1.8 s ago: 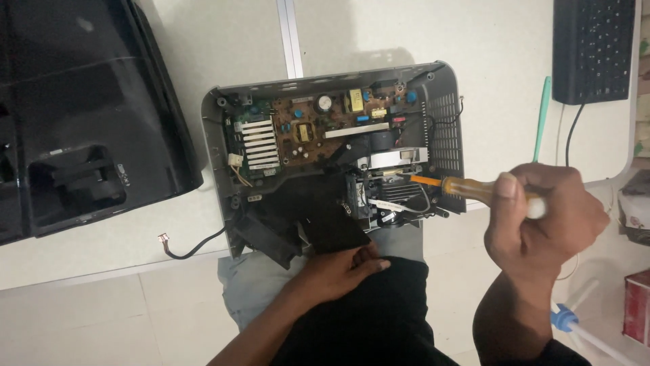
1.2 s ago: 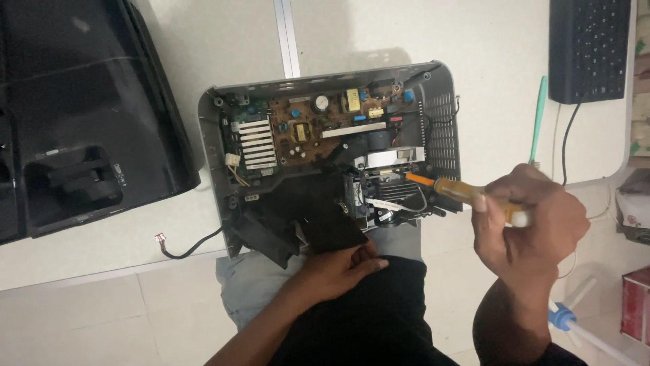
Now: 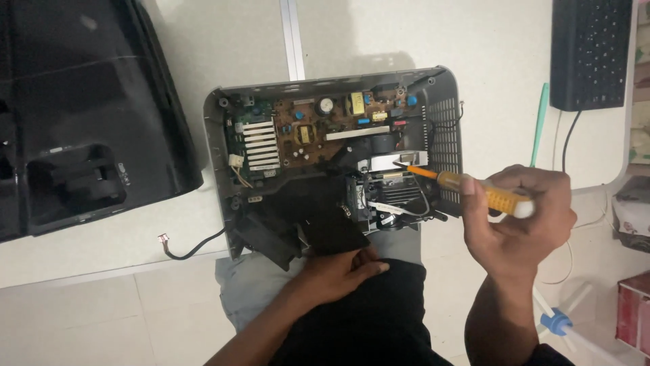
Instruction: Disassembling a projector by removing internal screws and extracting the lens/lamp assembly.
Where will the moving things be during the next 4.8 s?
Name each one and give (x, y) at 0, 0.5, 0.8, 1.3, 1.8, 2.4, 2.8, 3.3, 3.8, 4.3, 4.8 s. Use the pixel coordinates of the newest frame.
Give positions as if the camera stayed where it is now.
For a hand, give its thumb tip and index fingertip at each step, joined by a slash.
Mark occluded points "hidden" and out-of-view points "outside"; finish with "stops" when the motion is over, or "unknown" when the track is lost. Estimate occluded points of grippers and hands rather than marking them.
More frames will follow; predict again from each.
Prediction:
orange-handled screwdriver: (463, 185) (487, 180) (484, 178) (464, 174) (502, 199) (481, 212) (472, 213) (464, 206) (515, 245) (515, 258) (513, 255)
left hand: (383, 268)/(375, 265) (384, 266)/(376, 263) (384, 267)/(376, 263) (385, 266)/(376, 265) (385, 271)/(374, 270) (383, 275)/(372, 268) (383, 277)/(372, 271) (383, 281)/(373, 271) (393, 232)/(389, 197) (391, 209)/(388, 192) (395, 207)/(392, 192)
right hand: (470, 174)/(506, 183) (502, 166)/(533, 178) (495, 163)/(525, 173) (480, 157)/(505, 168) (519, 186)/(557, 198) (491, 199)/(524, 211) (482, 201)/(516, 211) (470, 192)/(504, 198) (533, 235)/(570, 250) (532, 248)/(560, 260) (528, 243)/(555, 254)

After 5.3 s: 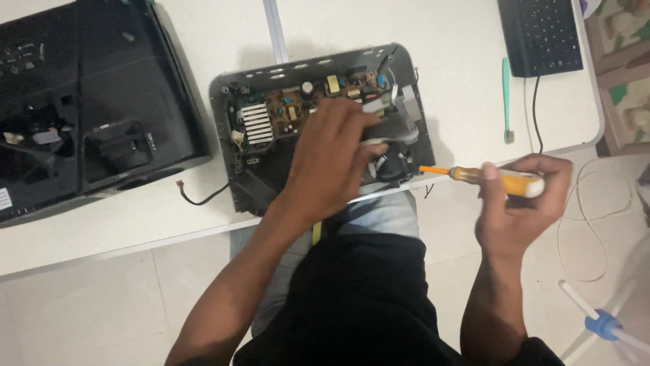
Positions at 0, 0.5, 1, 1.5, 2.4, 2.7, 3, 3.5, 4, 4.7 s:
orange-handled screwdriver: (479, 177) (441, 182) (445, 187) (435, 208) (371, 271) (415, 265) (372, 270) (444, 283) (381, 269) (434, 258)
projector lens assembly with heat sinks: (374, 126) (338, 132) (344, 148) (347, 162) (317, 169) (300, 166) (312, 169) (307, 164) (316, 168) (324, 152)
left hand: (380, 143)/(376, 123) (303, 146)/(316, 127) (304, 169)/(313, 148) (261, 162)/(312, 127) (261, 247)/(272, 146) (243, 235)/(259, 144) (257, 245)/(270, 151) (252, 231)/(266, 140) (261, 238)/(277, 150) (266, 181)/(285, 147)
right hand: (492, 162)/(518, 169) (453, 203)/(439, 178) (397, 190)/(411, 158) (384, 196)/(408, 156) (335, 249)/(341, 228) (365, 245)/(375, 237) (340, 241)/(346, 201) (379, 292)/(380, 296) (347, 243)/(348, 199) (378, 255)/(370, 260)

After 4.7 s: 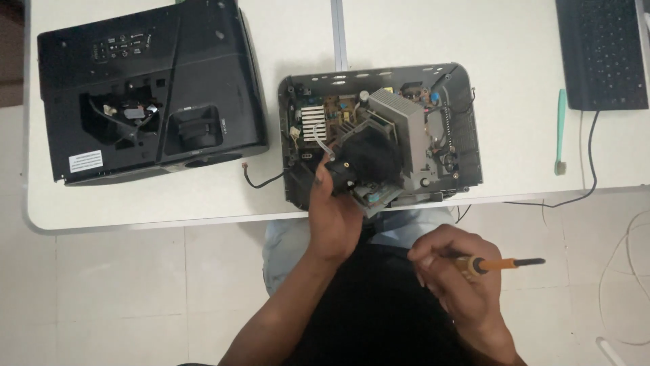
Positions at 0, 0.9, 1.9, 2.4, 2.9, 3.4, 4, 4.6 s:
orange-handled screwdriver: (480, 265) (466, 245) (555, 204) (553, 217) (560, 226) (569, 249) (580, 301) (567, 314)
projector lens assembly with heat sinks: (376, 154) (382, 153) (469, 202) (464, 211) (462, 214) (461, 226) (467, 245) (461, 245)
left hand: (322, 171)/(341, 144) (329, 166)/(352, 139) (420, 202)/(422, 161) (420, 208)/(414, 177) (418, 201)/(401, 197) (426, 221)/(423, 191) (430, 240)/(431, 201) (425, 240)/(425, 201)
right hand: (422, 255)/(413, 259) (420, 239)/(421, 223) (494, 219)/(504, 177) (479, 235)/(503, 184) (475, 249)/(505, 191) (467, 268)/(511, 207) (461, 302)/(527, 249) (447, 300)/(520, 267)

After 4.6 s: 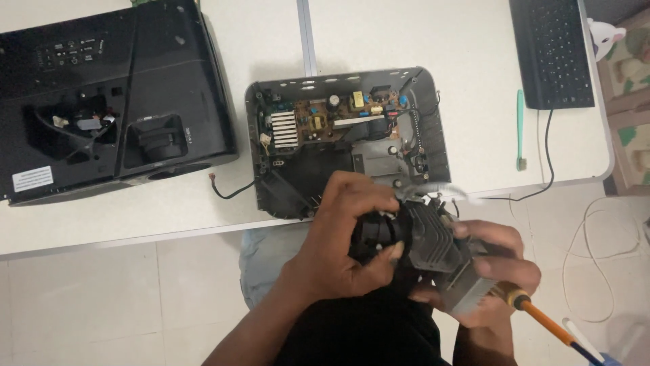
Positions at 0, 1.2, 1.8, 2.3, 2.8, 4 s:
orange-handled screwdriver: (530, 307) (499, 228) (478, 197) (459, 188) (465, 188) (521, 232)
projector lens assembly with heat sinks: (431, 247) (413, 220) (415, 216) (413, 214) (415, 212) (425, 220)
left hand: (395, 244)/(394, 205) (387, 204)/(380, 183) (396, 220)/(386, 172) (391, 205)/(390, 167) (386, 197)/(381, 162) (397, 231)/(387, 171)
right hand: (421, 301)/(487, 265) (427, 258)/(449, 201) (473, 222)/(434, 192) (475, 208)/(428, 190) (473, 212)/(430, 185) (451, 275)/(474, 205)

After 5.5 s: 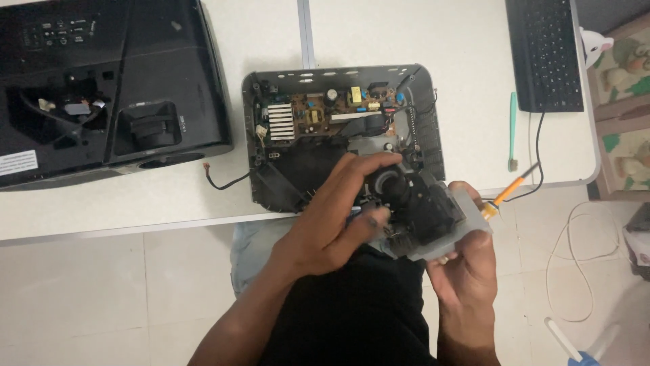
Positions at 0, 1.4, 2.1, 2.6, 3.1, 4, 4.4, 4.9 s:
orange-handled screwdriver: (500, 199) (488, 199) (505, 267) (519, 308) (533, 292) (520, 304) (536, 269) (541, 253)
projector lens assembly with heat sinks: (425, 210) (419, 206) (418, 221) (426, 244) (430, 248) (422, 247) (428, 244) (440, 217)
left hand: (383, 207)/(398, 156) (386, 190)/(395, 150) (388, 213)/(388, 173) (391, 237)/(395, 194) (389, 249)/(397, 221) (383, 242)/(390, 199) (388, 245)/(395, 210) (366, 208)/(374, 161)
right hand: (482, 235)/(460, 212) (467, 231)/(448, 203) (408, 275)/(465, 221) (418, 296)/(478, 263) (428, 311)/(483, 251) (416, 308)/(469, 255) (444, 305)/(478, 232) (444, 280)/(490, 215)

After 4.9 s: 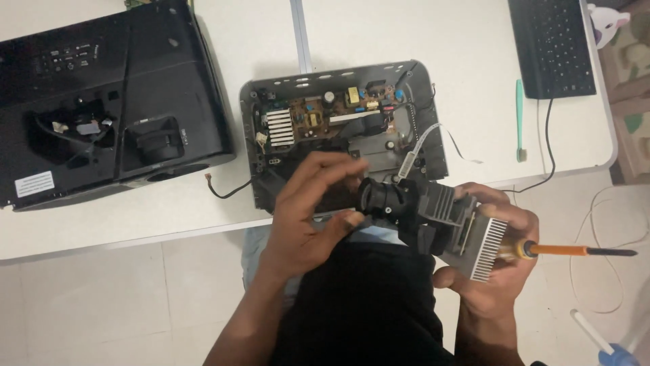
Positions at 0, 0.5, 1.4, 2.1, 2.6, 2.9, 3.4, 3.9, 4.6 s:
orange-handled screwdriver: (541, 249) (539, 252) (538, 256) (532, 270) (526, 276) (519, 277) (522, 274) (521, 279) (506, 322)
projector lens assembly with heat sinks: (435, 218) (434, 219) (434, 221) (429, 226) (426, 231) (421, 229) (424, 232) stops
left hand: (356, 212)/(365, 165) (371, 209)/(377, 176) (371, 214)/(388, 192) (373, 214)/(379, 180) (373, 222)/(379, 187) (372, 217)/(360, 200) (375, 228)/(374, 193) (373, 236)/(375, 203) (369, 234)/(375, 195)
right hand: (444, 280)/(489, 212) (441, 279)/(484, 212) (437, 280)/(483, 213) (428, 286)/(480, 225) (424, 290)/(478, 229) (421, 287)/(473, 231) (423, 289)/(471, 230) (422, 297)/(467, 238) (408, 282)/(468, 278)

